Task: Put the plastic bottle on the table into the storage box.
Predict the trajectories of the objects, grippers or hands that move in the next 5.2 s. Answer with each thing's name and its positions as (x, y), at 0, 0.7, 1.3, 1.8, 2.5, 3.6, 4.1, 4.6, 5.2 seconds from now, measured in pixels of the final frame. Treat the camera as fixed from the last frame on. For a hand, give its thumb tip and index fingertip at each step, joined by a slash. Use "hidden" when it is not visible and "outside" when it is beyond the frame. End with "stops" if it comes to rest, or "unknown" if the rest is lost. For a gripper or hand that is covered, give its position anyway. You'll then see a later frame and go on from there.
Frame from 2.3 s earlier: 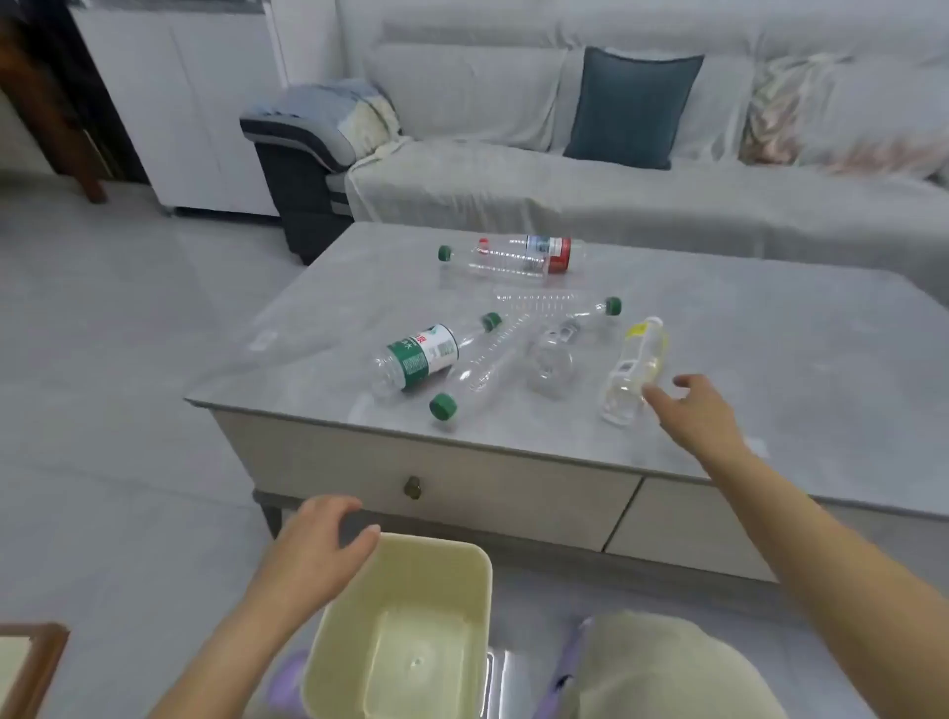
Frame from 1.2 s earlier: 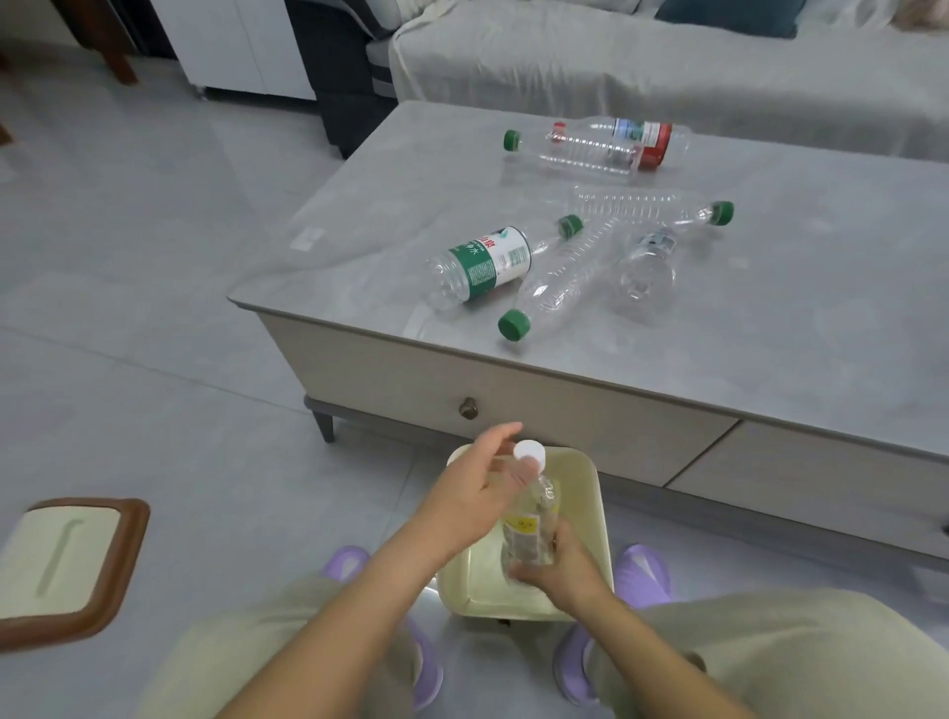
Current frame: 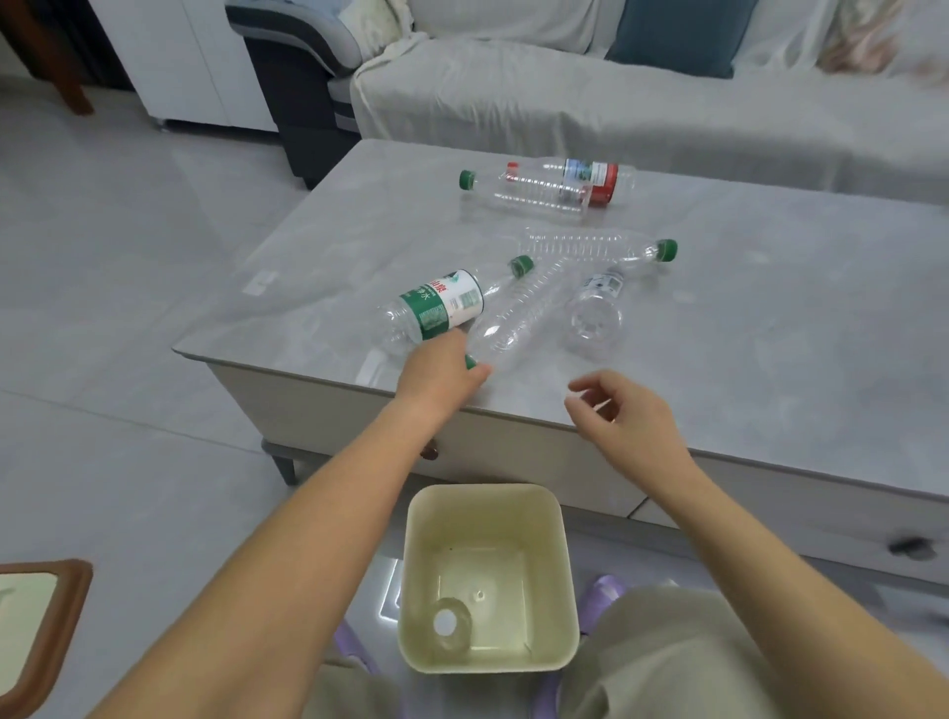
clear ribbed bottle with green cap: (516, 313) (471, 532) (452, 578) stops
bottle with green and white label: (451, 301) (451, 301) (451, 301) (392, 311) (525, 530) (473, 534) stops
small clear bottle with gray cap: (598, 308) (598, 308) (598, 308) (598, 308) (598, 308) (598, 308) (547, 282) (527, 324) (513, 599)
left hand: (488, 363)/(471, 361) (447, 544)/(423, 522) (408, 391)/(398, 375) (314, 310)/(348, 330) (449, 463)/(425, 404) (408, 444)/(402, 423) (410, 434)/(405, 416) (419, 444)/(413, 430) (462, 460)/(458, 442)
right hand: (571, 398)/(567, 391) (609, 505)/(606, 485) (526, 395)/(529, 367) (399, 313)/(367, 284) (505, 490)/(514, 469) (456, 447)/(455, 442) (544, 305)/(521, 250) (514, 361)/(512, 279) (528, 596)/(533, 498)

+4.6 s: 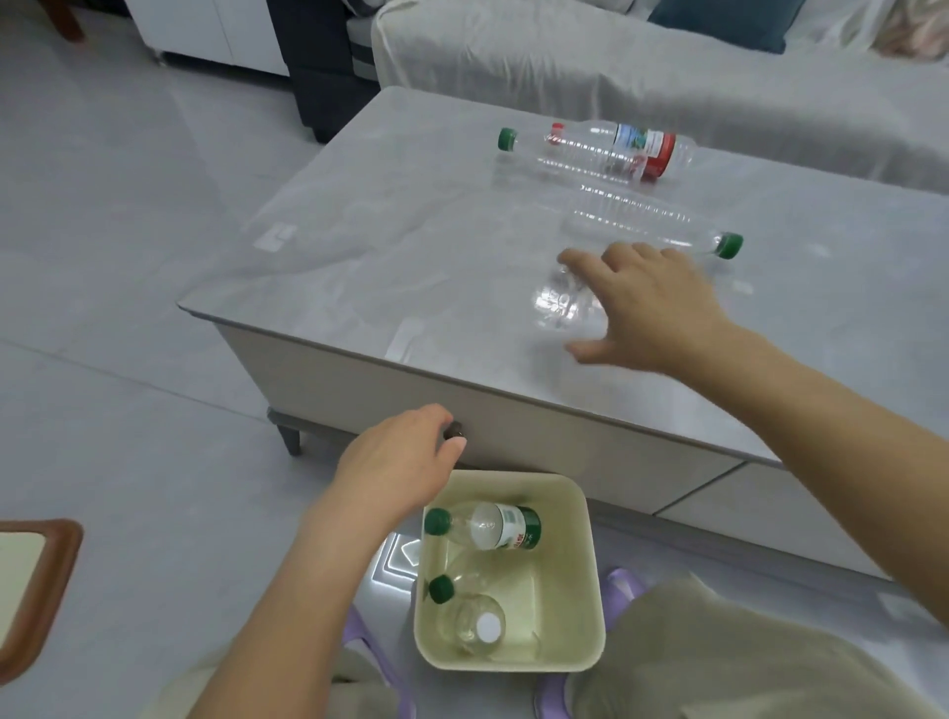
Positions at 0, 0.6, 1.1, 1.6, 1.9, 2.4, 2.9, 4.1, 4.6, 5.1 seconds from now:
small clear bottle with gray cap: (584, 304) (532, 592) stops
clear ribbed bottle with green cap: (652, 224) (652, 224) (652, 224) (630, 213) (573, 343) (546, 591) (525, 611) hidden hidden hidden
clear ribbed bottle with green cap: (574, 157) (574, 157) (574, 157) (574, 157) (574, 157) (574, 157) (574, 157) (574, 157) (574, 157) (549, 170)
left hand: (461, 432)/(449, 414) (508, 453)/(499, 431) (522, 383)/(506, 339) (544, 338)/(510, 279) (573, 330)/(526, 257) (578, 598)/(542, 497) (478, 593)/(493, 569) (552, 157)/(540, 110) (570, 169)/(598, 122) (555, 183)/(568, 146)
right hand: (572, 346)/(576, 252) (567, 602)/(573, 495) (648, 270)/(671, 210) (621, 252)/(627, 192) (577, 403)/(587, 315) (630, 594)/(613, 496) (548, 622)/(538, 526) (670, 203)/(675, 166) (677, 171)/(697, 116) (652, 189)/(669, 144)

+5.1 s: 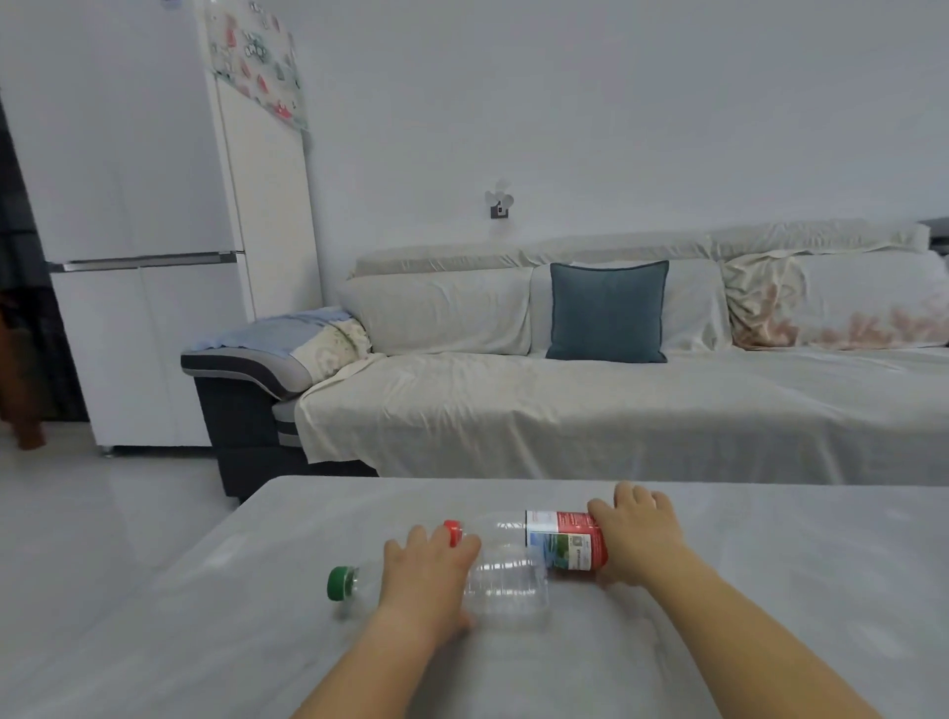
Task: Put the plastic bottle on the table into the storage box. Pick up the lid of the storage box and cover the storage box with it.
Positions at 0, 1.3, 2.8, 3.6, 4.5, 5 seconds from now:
clear ribbed bottle with green cap: (445, 584) hidden outside hidden hidden hidden
bottle with red label and red cap: (544, 540) hidden outside outside hidden hidden

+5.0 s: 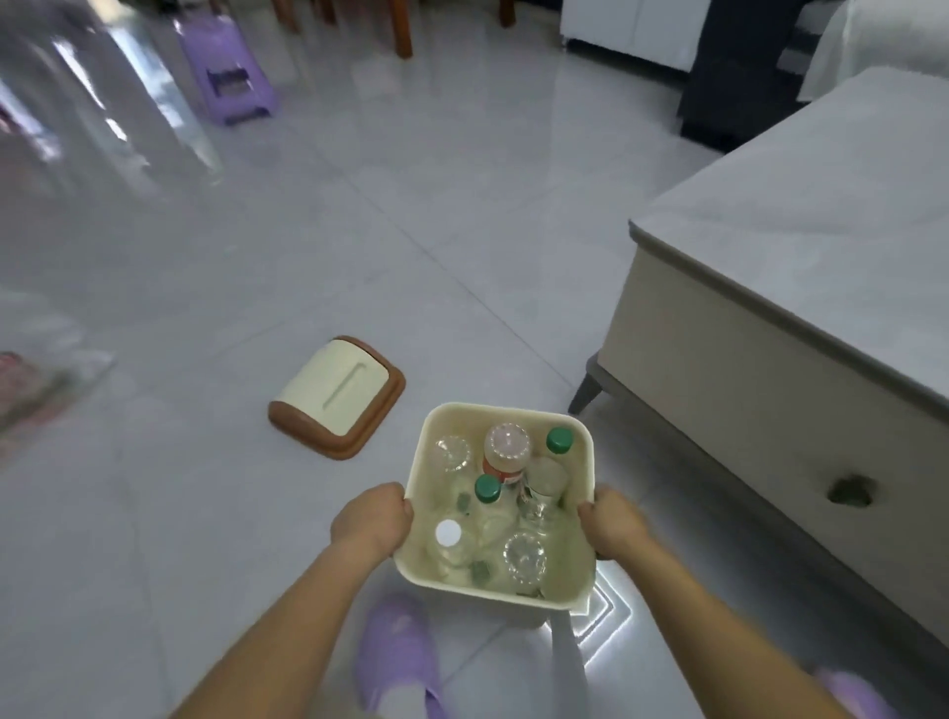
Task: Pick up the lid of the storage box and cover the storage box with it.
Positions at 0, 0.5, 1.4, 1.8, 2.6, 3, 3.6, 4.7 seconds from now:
cream plastic storage box: (498, 506) (486, 487) (480, 486) (480, 486) (480, 486) (480, 486) (493, 485) (582, 313)
cream lid with brown rim: (337, 394) (341, 396) (365, 392) (378, 262) (473, 452) (475, 456) (492, 440) (613, 272)
left hand: (401, 495)/(397, 514) (342, 399)/(337, 415) (310, 403)/(306, 411) (257, 258)/(265, 251) (383, 441)/(396, 424) (384, 415)/(394, 399) (417, 420)/(431, 434) (591, 262)/(590, 268)
right hand: (583, 500)/(580, 509) (525, 382)/(551, 389) (340, 339)/(341, 337) (414, 217)/(389, 203) (532, 468)/(538, 422) (532, 435)/(542, 389) (550, 368)/(546, 340) (556, 227)/(568, 231)

